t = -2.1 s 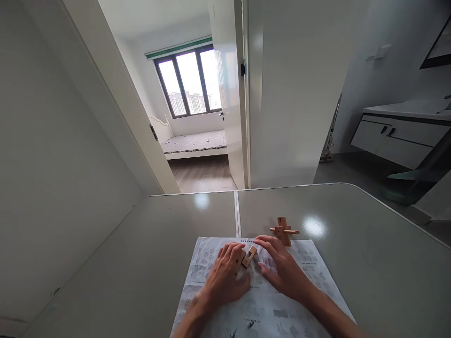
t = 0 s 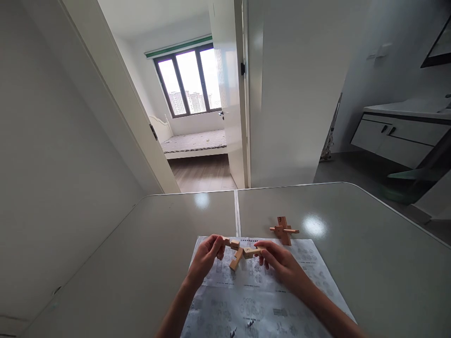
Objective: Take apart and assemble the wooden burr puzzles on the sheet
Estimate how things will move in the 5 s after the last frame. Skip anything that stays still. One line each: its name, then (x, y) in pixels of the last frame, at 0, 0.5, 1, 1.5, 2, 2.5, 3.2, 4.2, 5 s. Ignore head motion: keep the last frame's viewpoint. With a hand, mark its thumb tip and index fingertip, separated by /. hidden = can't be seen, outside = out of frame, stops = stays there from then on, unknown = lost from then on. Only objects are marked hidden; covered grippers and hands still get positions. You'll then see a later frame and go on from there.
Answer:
light wooden burr puzzle: (231, 243) (241, 265) (246, 274) (247, 275) (250, 271) (252, 271) (253, 271) (252, 271) (247, 261)
light notched wooden piece: (252, 252) (253, 263) hidden hidden hidden hidden hidden hidden hidden
left hand: (222, 237)/(226, 247) (237, 248)/(233, 263) (245, 256)/(238, 271) (247, 258)/(240, 271) (250, 266)/(244, 272) (249, 266)/(244, 272) (251, 266)/(249, 279) (250, 267)/(247, 282) (244, 254)/(243, 269)
right hand: (262, 250)/(253, 248) (257, 265)/(250, 258) (253, 273)/(248, 265) (252, 274)/(248, 264) (253, 270)/(250, 263) (254, 267)/(250, 261) (256, 266)/(253, 266) (255, 267)/(253, 267) (254, 262)/(250, 253)

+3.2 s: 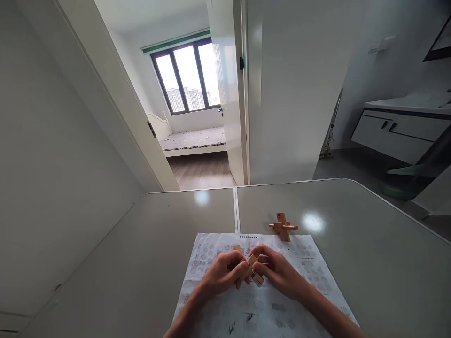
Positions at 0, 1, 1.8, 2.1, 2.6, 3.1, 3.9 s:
light wooden burr puzzle: (252, 267) (250, 267) (246, 258) (224, 237) (227, 238) (228, 240) (236, 249)
light notched wooden piece: (239, 250) (239, 250) (239, 250) (239, 250) (241, 258) (252, 249) (260, 251)
left hand: (249, 262)/(247, 275) (249, 263)/(246, 278) (242, 251)/(241, 265) (221, 233)/(226, 247) (223, 234)/(228, 246) (225, 234)/(229, 245) (234, 240)/(236, 251)
right hand: (254, 262)/(252, 262) (253, 263)/(251, 263) (252, 258)/(249, 250) (251, 259)/(249, 250) (249, 274)/(242, 267) (254, 254)/(249, 246) (262, 245)/(256, 250)

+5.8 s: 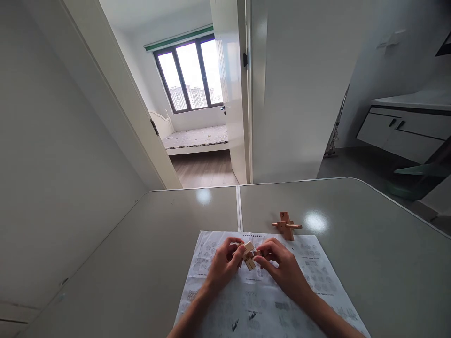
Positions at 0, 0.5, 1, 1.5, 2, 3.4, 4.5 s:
light wooden burr puzzle: (248, 254) (248, 253) (247, 252) (246, 254) (247, 253) (251, 261) (307, 249)
left hand: (244, 245)/(244, 247) (243, 247)/(244, 244) (255, 268)/(249, 241) (252, 270)/(250, 243) (251, 270)/(249, 243) (261, 289)/(259, 251) (248, 256)/(250, 248)
right hand: (255, 256)/(257, 257) (255, 259)/(255, 257) (258, 258)/(255, 256) (256, 259)/(253, 255) (258, 256)/(255, 251) (259, 259)/(256, 266) (315, 252)/(322, 271)

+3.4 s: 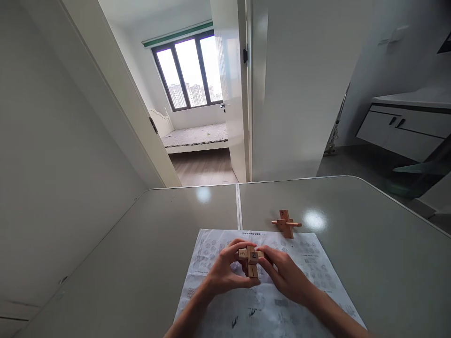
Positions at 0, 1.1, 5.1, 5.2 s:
light wooden burr puzzle: (251, 259) (307, 247) (311, 247) (311, 247)
left hand: (260, 286)/(259, 249) (247, 254)/(249, 246) (247, 251)/(249, 253) (247, 251)/(249, 254)
right hand: (259, 257)/(255, 263) (314, 250)/(321, 269) unknown

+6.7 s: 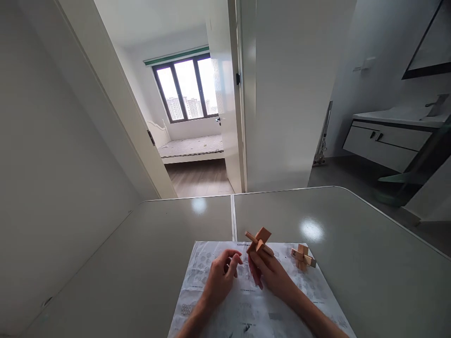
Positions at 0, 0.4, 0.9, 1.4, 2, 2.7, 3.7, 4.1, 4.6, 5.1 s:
reddish wooden cross puzzle: (259, 243) (247, 262) (245, 265) (225, 245) (232, 251) (242, 258) (244, 256) (244, 254) stops
left hand: (240, 255)/(243, 259) (236, 275)/(243, 244) (243, 289)/(247, 249) (218, 246)/(228, 245) (233, 258)/(236, 243) (247, 278)/(240, 244) (249, 275)/(238, 240) (247, 267)/(240, 241) (247, 267)/(245, 245) (245, 263)/(243, 253)
right hand: (251, 251)/(251, 268) (245, 272)/(244, 284) (244, 276)/(244, 289) (247, 269)/(237, 260) (255, 254)/(252, 279) (254, 257)/(261, 278) (254, 257)/(256, 272) (254, 253)/(255, 270) (254, 253)/(257, 270) (254, 253)/(259, 271)

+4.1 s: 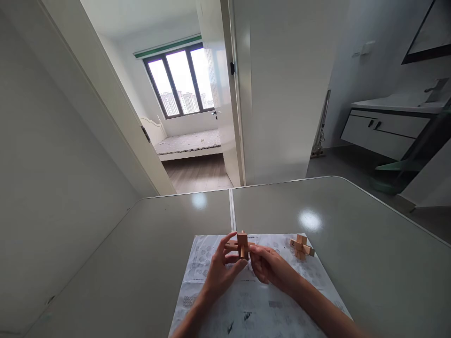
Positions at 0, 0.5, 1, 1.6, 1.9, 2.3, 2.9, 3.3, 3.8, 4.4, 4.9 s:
reddish wooden cross puzzle: (242, 246) (242, 246) (243, 244) (243, 243) (243, 242) (243, 242) (249, 237) (248, 238) (247, 239) (246, 239) (243, 244)
reddish notched wooden piece: hidden hidden hidden hidden hidden hidden (227, 237) (215, 236) (208, 237) (205, 239) (202, 241)
left hand: (245, 259)/(238, 234) (245, 259)/(242, 237) (243, 255)/(241, 245) (244, 255)/(242, 249) (241, 254)/(243, 248) (243, 257)/(245, 250) (226, 241)/(227, 238) (213, 237)/(215, 235) (207, 236)/(209, 234) (203, 236)/(205, 237) (219, 236)/(223, 247)
right hand: (251, 245)/(253, 261) (252, 245)/(255, 261) (252, 245)/(257, 262) (252, 244)/(257, 260) (252, 243)/(257, 261) (253, 241)/(258, 259) (257, 239)/(261, 254) (256, 240)/(260, 256) (255, 241)/(260, 257) (254, 241)/(260, 258) (250, 246)/(254, 262)

